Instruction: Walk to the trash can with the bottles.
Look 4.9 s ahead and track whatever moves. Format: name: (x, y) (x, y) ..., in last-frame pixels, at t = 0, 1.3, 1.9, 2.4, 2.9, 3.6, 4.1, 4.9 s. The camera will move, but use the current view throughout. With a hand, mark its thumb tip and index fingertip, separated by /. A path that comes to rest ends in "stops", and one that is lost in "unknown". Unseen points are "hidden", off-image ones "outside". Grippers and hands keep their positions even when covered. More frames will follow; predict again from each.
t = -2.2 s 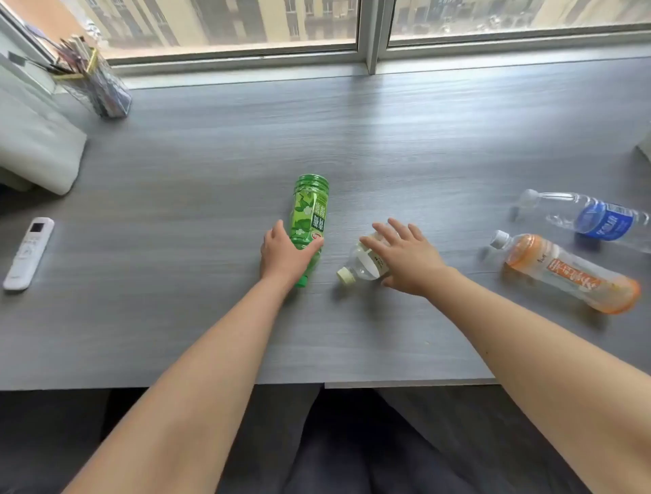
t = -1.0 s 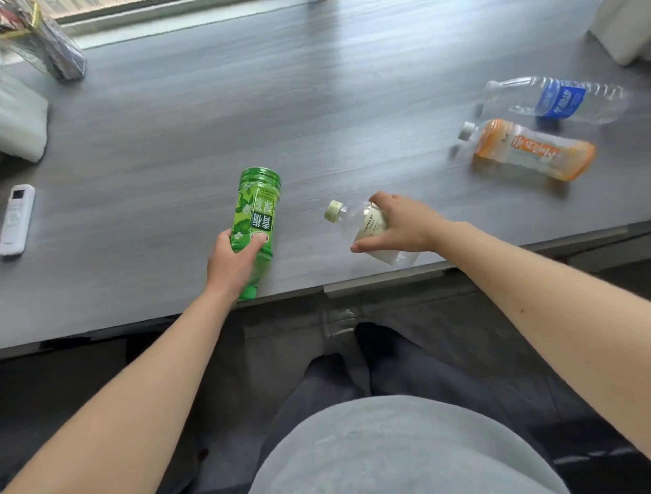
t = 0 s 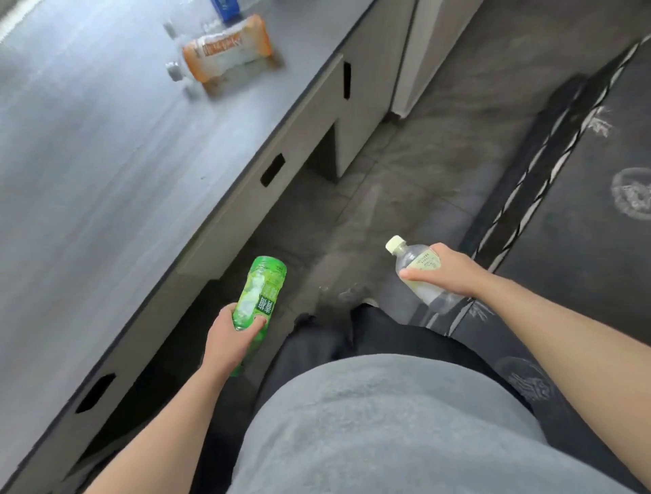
green plastic bottle: (256, 306) (377, 143) (460, 34) outside outside outside outside outside
clear bottle with pale yellow cap: (423, 273) (591, 211) (633, 162) outside outside outside outside outside
left hand: (264, 316)/(247, 306) (382, 150)/(362, 140) (468, 35)/(446, 30) outside outside outside outside outside
right hand: (398, 271)/(418, 265) (567, 192)/(588, 209) (614, 137)/(621, 163) outside outside outside outside outside

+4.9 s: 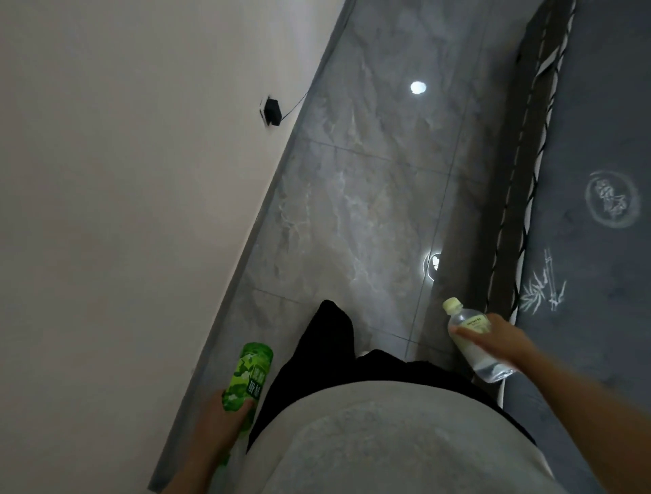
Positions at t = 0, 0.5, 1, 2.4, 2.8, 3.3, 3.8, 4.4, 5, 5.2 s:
green plastic bottle: (244, 390) (282, 200) (315, 139) outside outside outside outside outside outside outside
clear bottle with pale yellow cap: (477, 339) (489, 309) (522, 168) outside outside outside outside outside outside outside
left hand: (253, 400)/(244, 403) (285, 215)/(275, 209) (317, 149)/(301, 151) outside outside outside outside outside outside outside
right hand: (450, 328)/(479, 327) (463, 287)/(484, 309) (501, 143)/(519, 169) outside outside outside outside outside outside outside

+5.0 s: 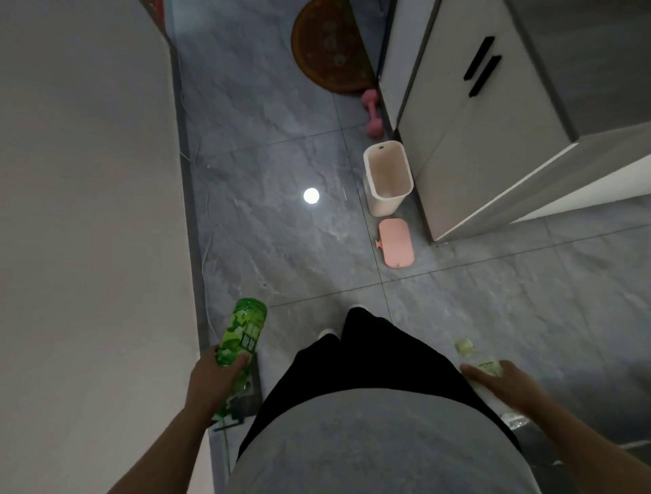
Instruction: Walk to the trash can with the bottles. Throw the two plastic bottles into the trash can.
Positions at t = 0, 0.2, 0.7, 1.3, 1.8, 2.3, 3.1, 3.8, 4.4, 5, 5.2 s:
green plastic bottle: (238, 346) (239, 307) (220, 234) (248, 107) (315, 83) (369, 124) (388, 193) stops
clear bottle with pale yellow cap: (490, 384) (472, 330) (429, 220) (395, 222) (385, 156) (366, 161) (384, 183) (385, 183) (379, 186) stops
left hand: (246, 353)/(230, 353) (246, 314)/(230, 314) (226, 232)/(207, 235) (250, 105)/(242, 104) (312, 81)/(310, 78) (362, 120)/(376, 112) (381, 185)/(395, 186) (394, 157)/(396, 163) (388, 157)/(389, 163) (376, 130)/(375, 136) (374, 118)/(372, 125)
right hand: (461, 369)/(489, 374) (445, 312)/(471, 320) (406, 191)/(430, 206) (381, 185)/(401, 212) (383, 112)/(394, 152) (372, 125)/(380, 160) (381, 163)/(395, 174) (382, 171)/(398, 176) (379, 179)/(386, 181) (387, 169)/(383, 170) (382, 165)/(378, 165)

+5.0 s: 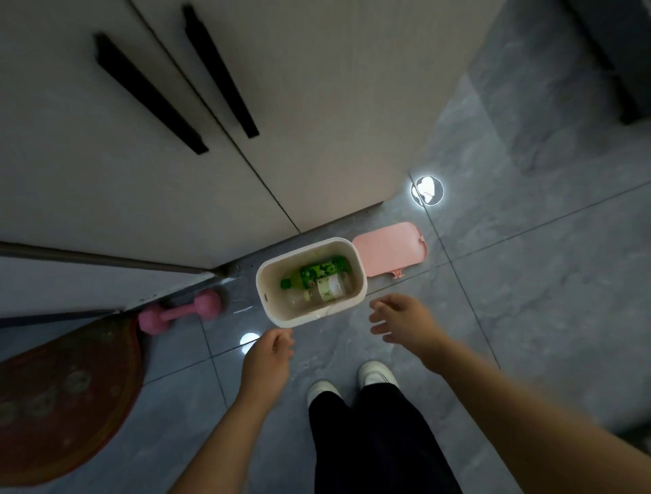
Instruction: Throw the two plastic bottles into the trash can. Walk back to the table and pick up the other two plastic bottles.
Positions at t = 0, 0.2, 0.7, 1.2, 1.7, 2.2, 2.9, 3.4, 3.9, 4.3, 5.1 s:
left hand: (283, 335)/(294, 333) (293, 364)/(308, 364) outside outside outside outside outside outside outside outside outside
right hand: (374, 302)/(367, 307) (429, 331)/(413, 336) outside outside outside outside unknown

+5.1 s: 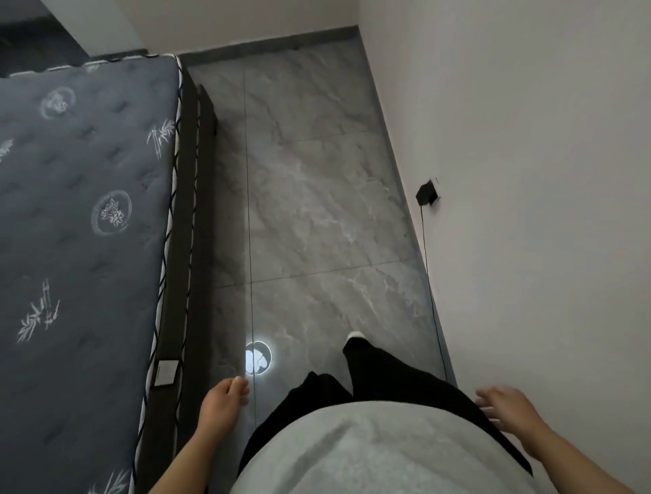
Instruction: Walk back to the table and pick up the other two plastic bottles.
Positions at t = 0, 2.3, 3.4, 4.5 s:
left hand: (241, 380)/(252, 389) (232, 21)/(237, 27) outside outside
right hand: (482, 398)/(479, 407) (360, 4)/(357, 6) outside outside

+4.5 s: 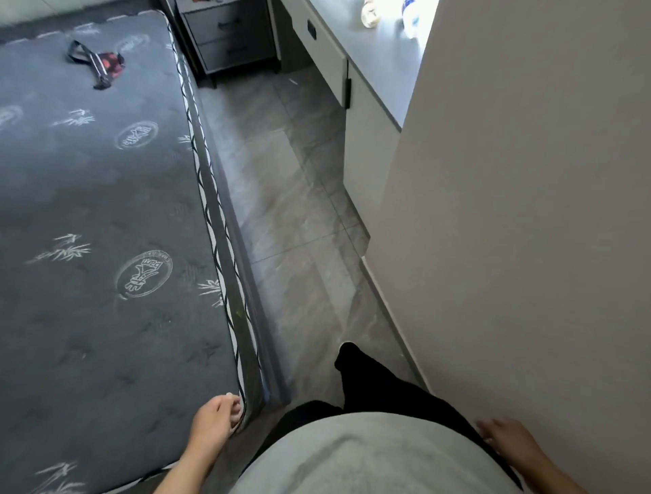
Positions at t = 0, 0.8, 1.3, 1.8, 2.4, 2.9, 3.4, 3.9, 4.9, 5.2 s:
orange-labeled plastic bottle: (370, 12) (370, 12) (370, 12) (370, 12) (370, 12) (370, 12) (375, 9) (381, 23) (362, 10) (348, 6)
clear water bottle with blue label: (411, 15) (411, 15) (411, 15) (411, 15) (411, 15) (411, 15) (411, 15) (413, 13) (409, 13) (387, 11)
left hand: (230, 397)/(244, 407) (187, 269)/(198, 277) (187, 184)/(196, 192) (177, 132)/(182, 142) (223, 67)/(225, 73) (297, 3)/(301, 9) outside outside/(375, 9) outside outside
right hand: (483, 427)/(479, 442) (377, 241)/(372, 250) (350, 159)/(345, 166) (329, 119)/(322, 122) (336, 115)/(327, 115) (370, 22)/(366, 29) outside outside outside outside

